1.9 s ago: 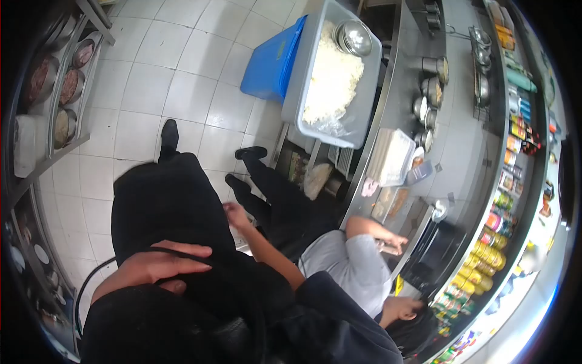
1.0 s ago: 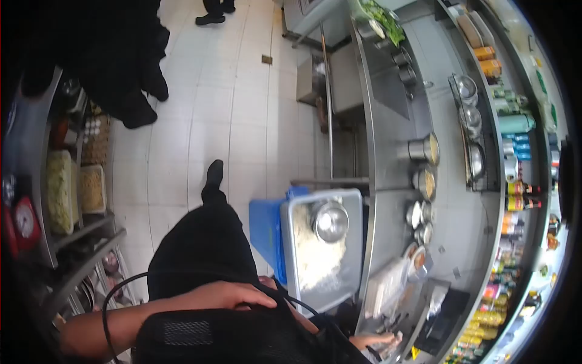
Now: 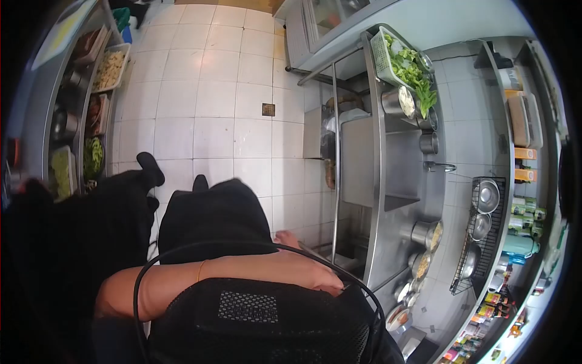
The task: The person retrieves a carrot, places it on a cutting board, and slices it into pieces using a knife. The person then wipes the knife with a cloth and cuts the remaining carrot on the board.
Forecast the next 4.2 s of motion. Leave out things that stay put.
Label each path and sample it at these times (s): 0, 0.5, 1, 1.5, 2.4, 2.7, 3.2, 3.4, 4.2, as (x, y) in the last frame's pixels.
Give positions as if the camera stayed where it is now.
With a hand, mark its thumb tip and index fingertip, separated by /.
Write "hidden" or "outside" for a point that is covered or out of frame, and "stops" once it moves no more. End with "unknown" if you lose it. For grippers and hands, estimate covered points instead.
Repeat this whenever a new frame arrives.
left hand: (326, 293)/(346, 289) (297, 24)/(317, 36) (156, 3)/(160, 2) unknown
right hand: (273, 231)/(272, 231) (265, 166)/(264, 168) (247, 17)/(247, 19) outside unknown

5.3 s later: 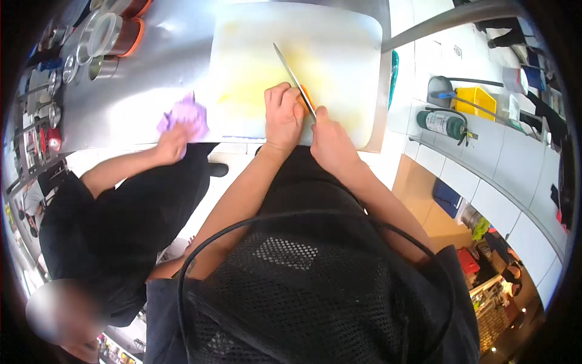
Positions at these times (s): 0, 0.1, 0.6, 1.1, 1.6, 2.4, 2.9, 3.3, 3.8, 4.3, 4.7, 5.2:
thick round carrot chunk: (301, 98) (302, 102) (299, 105) (280, 109) (281, 102) (258, 97) stops
steel cleaver: (296, 84) (299, 84) (345, 129) (327, 139) (327, 129) (340, 173) (296, 169) (291, 175) (292, 159) (289, 152) (283, 164) (280, 133)
carrot portion, cut into thin slices: hidden hidden (319, 87) (319, 87) (319, 87) (323, 111) (326, 113) (326, 112) (323, 113) (322, 114) (319, 115) (317, 116)
left hand: (294, 100)/(297, 88) (294, 98)/(297, 88) (301, 115)/(298, 88) (282, 114)/(280, 90) (273, 98)/(276, 85) (319, 117)/(323, 98) (314, 115)/(318, 101) (313, 116)/(318, 102) (312, 115)/(317, 99) (312, 117)/(314, 102) (310, 118)/(313, 104) (307, 122)/(313, 106)
right hand: (315, 125)/(318, 113) (315, 120)/(319, 108) (328, 136)/(336, 131) (327, 138)/(333, 131) (324, 139)/(327, 129) (361, 153)/(368, 137) (348, 157)/(348, 139) (344, 151)/(346, 130) (340, 142)/(344, 126) (338, 142)/(339, 122) (332, 138)/(335, 122) (326, 124)/(329, 110)

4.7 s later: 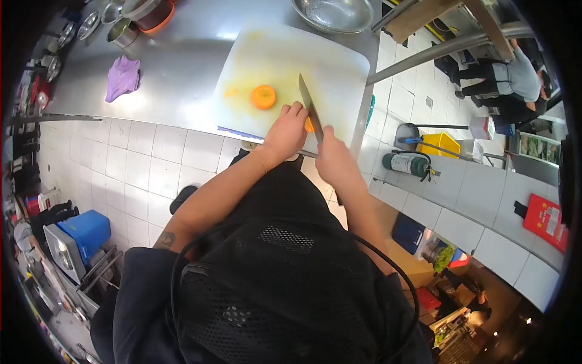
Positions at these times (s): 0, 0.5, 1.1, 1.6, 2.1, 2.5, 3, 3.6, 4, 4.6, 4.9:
steel cleaver: (311, 110) (306, 95) (304, 94) (302, 93) (301, 95) (301, 92) (317, 87) (309, 125) (313, 130) (341, 136) (336, 156)
carrot portion, cut into thin slices: (308, 125) (306, 125) (304, 124) (306, 118) (307, 114) (308, 113) (313, 117) (327, 119) (338, 118) (314, 117) (324, 124)
left hand: (300, 126)/(306, 114) (297, 128)/(305, 115) (296, 124)/(303, 118) (293, 123)/(299, 118) (290, 120)/(297, 116) (290, 121)/(296, 118) (302, 123)/(305, 119) (312, 124)/(321, 122) (322, 112)/(336, 107) (301, 118)/(299, 96) (330, 123)/(323, 93)
right hand: (319, 142)/(323, 130) (315, 131)/(319, 120) (311, 124)/(316, 120) (306, 121)/(310, 118) (303, 122)/(307, 116) (302, 124)/(307, 118) (325, 126)/(329, 113) (339, 156)/(343, 147) (336, 160)/(340, 151) (354, 169)/(352, 162) (339, 177)/(335, 177)

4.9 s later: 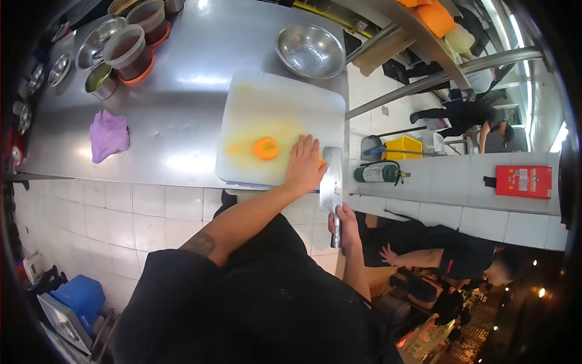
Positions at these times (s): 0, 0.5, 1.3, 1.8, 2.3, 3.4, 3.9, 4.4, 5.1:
thick round carrot chunk: (266, 148) (271, 133) (257, 115) stops
steel cleaver: (332, 187) (316, 184) (249, 195) (148, 221) (84, 244) (232, 217) (205, 173) (129, 157) (99, 169)
carrot portion, cut into thin slices: (321, 163) (303, 157) (202, 168) (118, 182) (82, 204) (217, 201) (149, 220) (88, 240) hidden
left hand: (326, 161)/(316, 136) (265, 136)/(277, 122) (249, 149)/(244, 130) (125, 178)/(121, 154) (71, 208)/(74, 191) (210, 190)/(229, 190) (137, 213)/(151, 201) (81, 241)/(82, 229) (58, 174)/(61, 160)
right hand: (339, 203)/(335, 204) (324, 201)/(320, 201) (252, 204)/(248, 204) (163, 266)/(163, 252) (107, 275)/(91, 256) (271, 231)/(262, 220) (208, 211)/(216, 221) (136, 176)/(142, 193) (111, 201)/(120, 203)

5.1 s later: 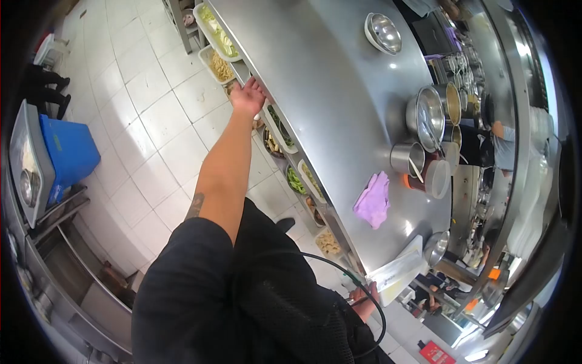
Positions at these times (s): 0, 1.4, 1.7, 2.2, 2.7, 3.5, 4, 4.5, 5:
steel cleaver: (395, 268) (383, 299) (383, 312) (369, 324) (397, 318) (404, 296) (404, 284) stops
purple cloth: (373, 200) (373, 200) (376, 204) (357, 300) (372, 311) (399, 238) (389, 235) (390, 231) (403, 229)
left hand: (237, 78)/(257, 72) (329, 202)/(328, 191) (378, 223)/(385, 212) (371, 297)/(372, 301) (386, 304)/(386, 309) (403, 254)/(409, 242) (390, 250)/(394, 247) (395, 244)/(398, 240) (412, 240)/(421, 233)
right hand: (375, 280)/(372, 281) (361, 303)/(360, 303) (361, 317)/(363, 312) (336, 334)/(353, 327) (377, 327)/(378, 322) (387, 303)/(396, 299) (401, 287)/(401, 284) (453, 270)/(455, 268) (449, 277)/(449, 276)

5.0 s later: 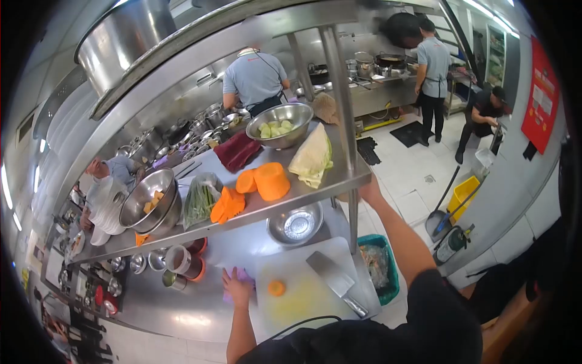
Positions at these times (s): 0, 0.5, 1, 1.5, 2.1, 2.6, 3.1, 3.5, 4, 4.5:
thick round carrot chunk: (276, 288) (276, 288) (276, 288) (276, 288) (311, 311) stops
steel cleaver: (334, 278) (334, 278) (334, 278) (334, 278) (336, 276) (336, 302) (323, 308) (324, 309) (314, 296) (321, 284)
left hand: (242, 280)/(235, 269) (353, 198)/(357, 191) (346, 231)/(347, 223) (284, 281)/(283, 276) (316, 317)/(307, 296) (314, 317)/(308, 303) stops
right hand: (354, 172)/(357, 169) (364, 222)/(360, 219) (345, 188)/(344, 196) (363, 250)/(366, 242) (349, 300)/(348, 284) (350, 322)/(349, 313) (341, 328)/(341, 320) (341, 329)/(343, 323) (327, 316)/(330, 312) (330, 302)/(332, 295)

